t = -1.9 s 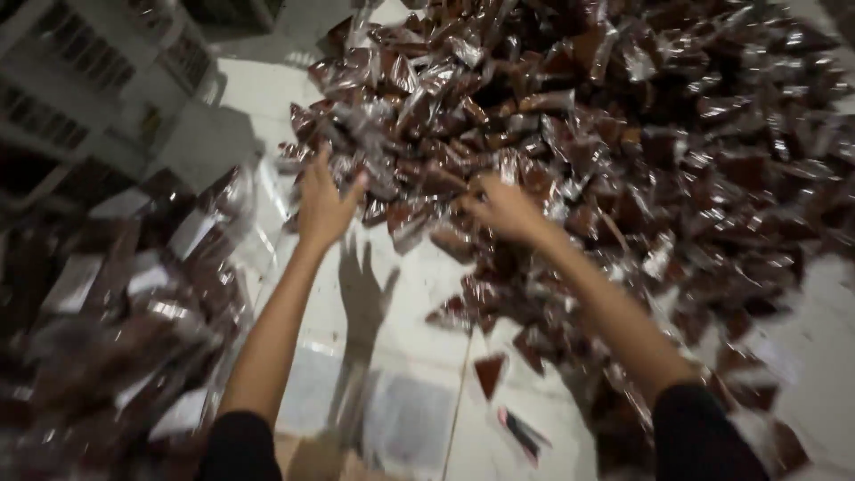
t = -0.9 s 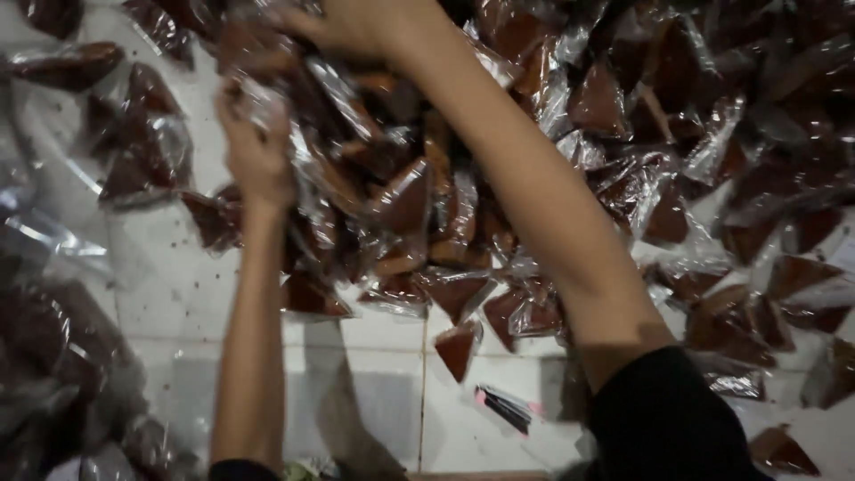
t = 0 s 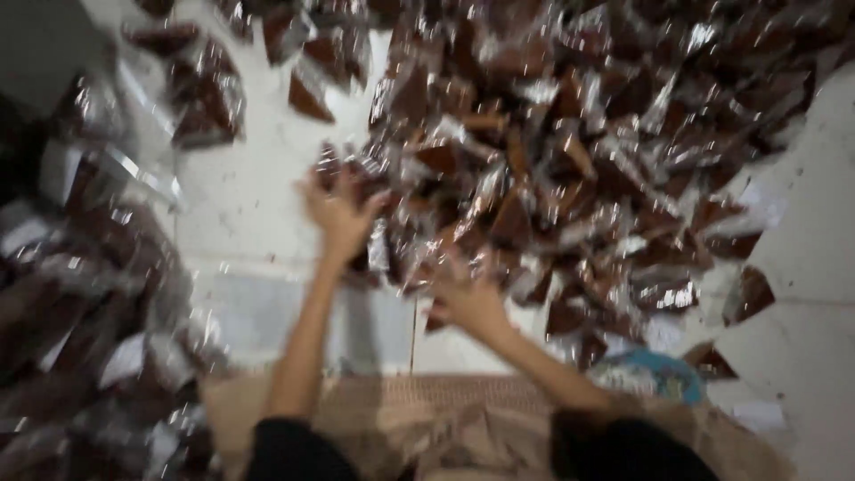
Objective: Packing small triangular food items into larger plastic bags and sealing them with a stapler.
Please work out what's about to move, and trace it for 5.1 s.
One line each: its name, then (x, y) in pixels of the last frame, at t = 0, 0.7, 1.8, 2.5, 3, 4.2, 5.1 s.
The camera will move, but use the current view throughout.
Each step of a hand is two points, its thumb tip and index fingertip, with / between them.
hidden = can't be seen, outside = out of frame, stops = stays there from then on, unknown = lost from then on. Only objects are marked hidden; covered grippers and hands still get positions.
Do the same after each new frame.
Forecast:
pink and black stapler: hidden (470, 287) hidden hidden (500, 312) (494, 302) (494, 298)
bunch of wrapped brown triangles: (427, 214) (463, 221) stops
wrapped brown triangular snack: hidden hidden (467, 316) (433, 323) (426, 351) (444, 362) (464, 363)
left hand: (376, 193)/(343, 158) (417, 259)/(386, 236) (463, 326)/(452, 312) (440, 318)/(425, 325) (389, 310)/(395, 325) (445, 341)/(443, 336) (461, 338)/(457, 334)
right hand: (424, 303)/(408, 269) (481, 307)/(488, 285) (494, 300)/(519, 291) (453, 333)/(474, 322) (437, 375)/(434, 334) (490, 307)/(493, 299) (481, 285)/(474, 310)

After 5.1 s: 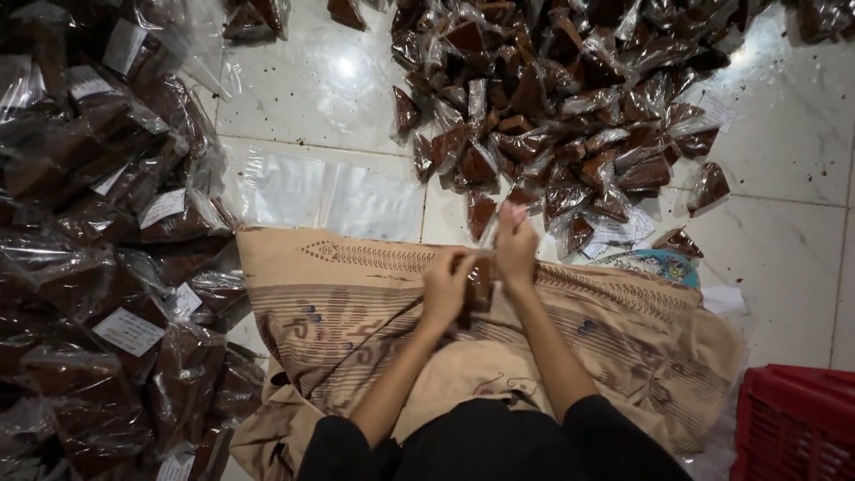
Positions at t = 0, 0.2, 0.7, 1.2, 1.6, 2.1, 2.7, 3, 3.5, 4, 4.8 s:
pink and black stapler: (510, 220) (519, 225) (540, 235) stops
wrapped brown triangular snack: (477, 283) (452, 272) (438, 251) (475, 234) (483, 228) (443, 256) (435, 219) (428, 217) hidden hidden hidden
wrapped brown triangular snack: hidden hidden hidden hidden (477, 169) (477, 169) (477, 169) (483, 168) (486, 195) (475, 212) (427, 225)
wrapped brown triangular snack: hidden hidden hidden hidden hidden hidden hidden hidden hidden (503, 193) (484, 195)
left hand: (476, 259)/(471, 255) (444, 243)/(438, 234) (422, 219)/(435, 219) (406, 223)/(395, 227) (392, 204)/(385, 219) (420, 240)/(419, 238) (434, 243)/(433, 244) (444, 230)/(435, 228) (458, 207)/(475, 174) (467, 225)/(461, 193) (448, 233)/(427, 212)
right hand: (498, 207)/(488, 234) (490, 209)/(518, 196) (448, 246)/(447, 243) (463, 238)/(469, 204) (470, 241)/(493, 198) (446, 281)/(430, 248) (433, 218)/(441, 206) (460, 203)/(471, 193) (469, 203)/(489, 177) (543, 174)/(510, 172) (469, 214)/(490, 187)

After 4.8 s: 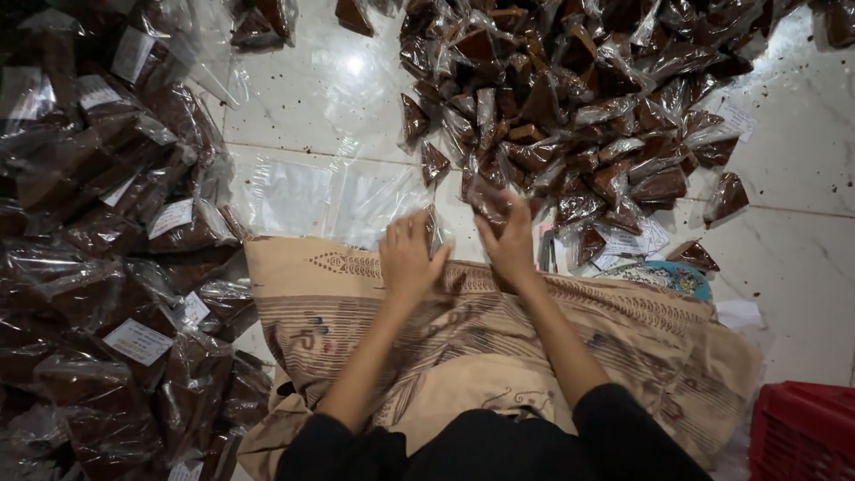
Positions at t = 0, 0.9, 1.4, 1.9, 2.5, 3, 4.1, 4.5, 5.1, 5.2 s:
large clear plastic bag: (378, 207) (374, 209) (392, 214) (405, 211) (413, 216) stops
wrapped brown triangular snack: (489, 203) (463, 224) (441, 239) hidden hidden hidden hidden hidden hidden hidden
wrapped brown triangular snack: hidden (523, 214) (523, 214) (519, 207) (486, 197) (438, 218) (468, 294) (458, 281) (464, 292) (468, 294)
left hand: (452, 241)/(431, 219) (456, 229)/(450, 201) (451, 258)/(440, 213) (437, 240)/(432, 231) (475, 199)/(481, 188) (429, 211)/(434, 207) (452, 267)/(465, 272) (457, 277)/(455, 273) (457, 272)/(438, 260) (462, 272)/(451, 265)
right hand: (473, 222)/(495, 195) (448, 245)/(467, 216) (463, 254)/(458, 237) (503, 229)/(502, 213) (477, 216)/(475, 203) (509, 209)/(546, 175) (482, 280)/(476, 277) (480, 304)/(477, 306) (494, 280)/(508, 263) (477, 291)/(485, 286)

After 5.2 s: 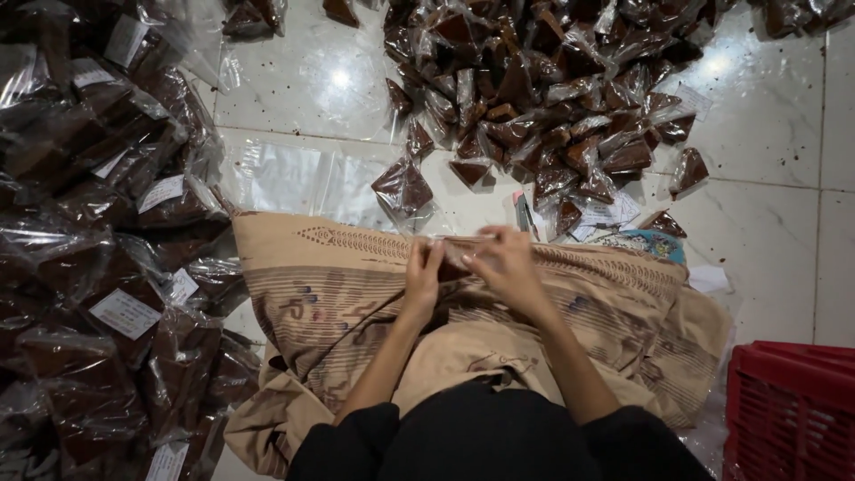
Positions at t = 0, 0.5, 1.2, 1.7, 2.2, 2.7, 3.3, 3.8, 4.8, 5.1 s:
pink and black stapler: (524, 215) (524, 215) (524, 215) (523, 201) (474, 212) (486, 215) (519, 198) (524, 180) stops
wrapped brown triangular snack: (457, 258) (457, 266) (455, 259) (462, 266) (457, 250) (465, 254) (426, 227) (428, 205) hidden hidden
wrapped brown triangular snack: (469, 172) (469, 172) (469, 172) (469, 172) (469, 172) (469, 172) (482, 183) (494, 194) (451, 214) (440, 204)
left hand: (450, 236)/(440, 234) (470, 285)/(467, 255) (464, 253)/(463, 256) (455, 246)/(452, 245) (457, 236)/(452, 236) (471, 238)/(466, 240) (437, 233)/(421, 209) (442, 222)/(432, 196) (430, 235)/(423, 237) (443, 223)/(439, 221)
right hand: (465, 257)/(473, 253) (465, 261)/(475, 250) (466, 261)/(464, 242) (512, 213)/(528, 207) (479, 186)/(464, 214) (498, 188)/(475, 221) (490, 215)/(502, 198) (487, 175)/(468, 179) (449, 240)/(440, 218) (440, 209)/(439, 202)

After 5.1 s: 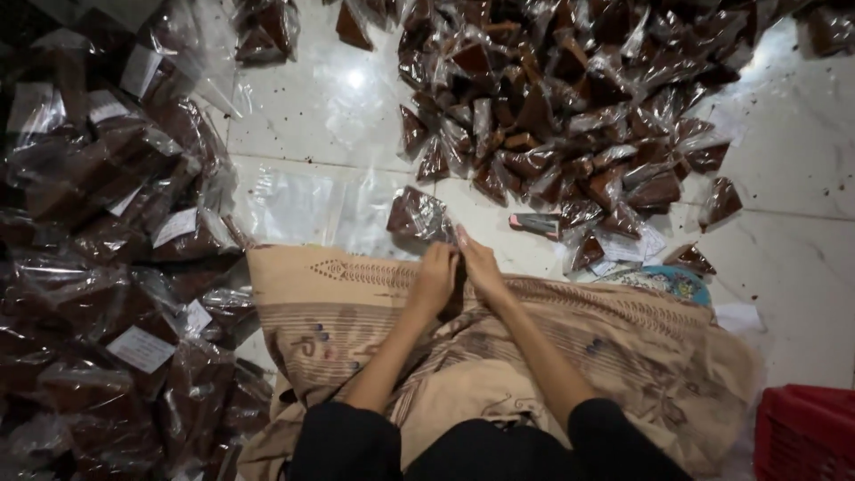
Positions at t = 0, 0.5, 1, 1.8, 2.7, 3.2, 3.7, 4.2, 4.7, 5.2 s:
large clear plastic bag: (419, 220) (414, 225) (412, 227) (402, 230) (402, 230) (402, 230) (405, 225) (406, 227) (395, 208) (433, 217)
wrapped brown triangular snack: (452, 240) (442, 253) (436, 252) hidden hidden hidden hidden hidden hidden hidden
wrapped brown triangular snack: (432, 162) (432, 162) (432, 162) (431, 155) (432, 216) (436, 266) hidden hidden hidden hidden
wrapped brown triangular snack: (489, 183) (489, 183) (489, 183) (492, 219) (501, 241) (499, 258) (491, 249) (462, 257) (434, 234) hidden
left hand: (454, 257)/(450, 255) (438, 279)/(418, 272) (450, 278)/(442, 286) (439, 198)/(438, 173) (406, 212)/(417, 211) (421, 245)/(427, 247) (450, 270)/(436, 232) (455, 277)/(456, 243) (425, 245)/(426, 234) (457, 216)/(441, 190)
right hand: (451, 245)/(450, 235) (446, 259)/(448, 242) (435, 261)/(437, 239) (471, 240)/(482, 225) (486, 258)/(514, 230) (487, 263)/(491, 237) (489, 274)/(487, 244) (463, 263)/(464, 234) (447, 244)/(442, 232) (469, 240)/(479, 234)

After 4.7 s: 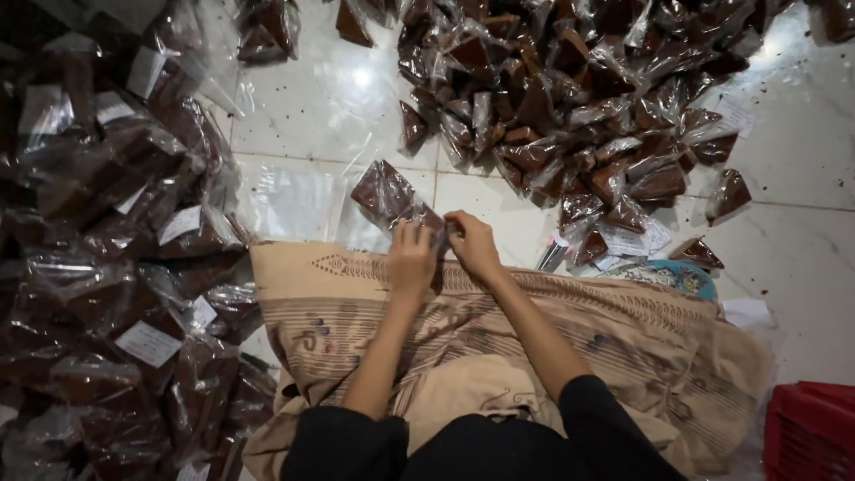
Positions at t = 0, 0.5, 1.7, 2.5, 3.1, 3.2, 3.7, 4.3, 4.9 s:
large clear plastic bag: (394, 204) (433, 213) (421, 230) (422, 221) (415, 218) (412, 220) (382, 200) (382, 200) (392, 199)
white paper label: hidden hidden (498, 261) (449, 228) (417, 220) stops
wrapped brown triangular snack: hidden hidden hidden hidden hidden hidden (456, 125) (454, 192) (463, 195)
wrapped brown triangular snack: hidden hidden hidden hidden hidden hidden (514, 115) (521, 208) (500, 228)
left hand: (426, 241)/(426, 230) (457, 212)/(439, 185) (432, 223)/(420, 197) (429, 221)/(417, 195) (440, 217)/(411, 189) (437, 217)/(408, 188) (466, 150)/(475, 132) (438, 192)/(436, 184) (435, 262)/(437, 259)
right hand: (448, 240)/(442, 228) (468, 236)/(480, 230) (517, 261)/(516, 249) (477, 244)/(480, 235) (451, 248)/(462, 241) (459, 263)/(453, 262) (501, 127)/(520, 101) (498, 226)/(518, 180) (480, 257)/(494, 222)

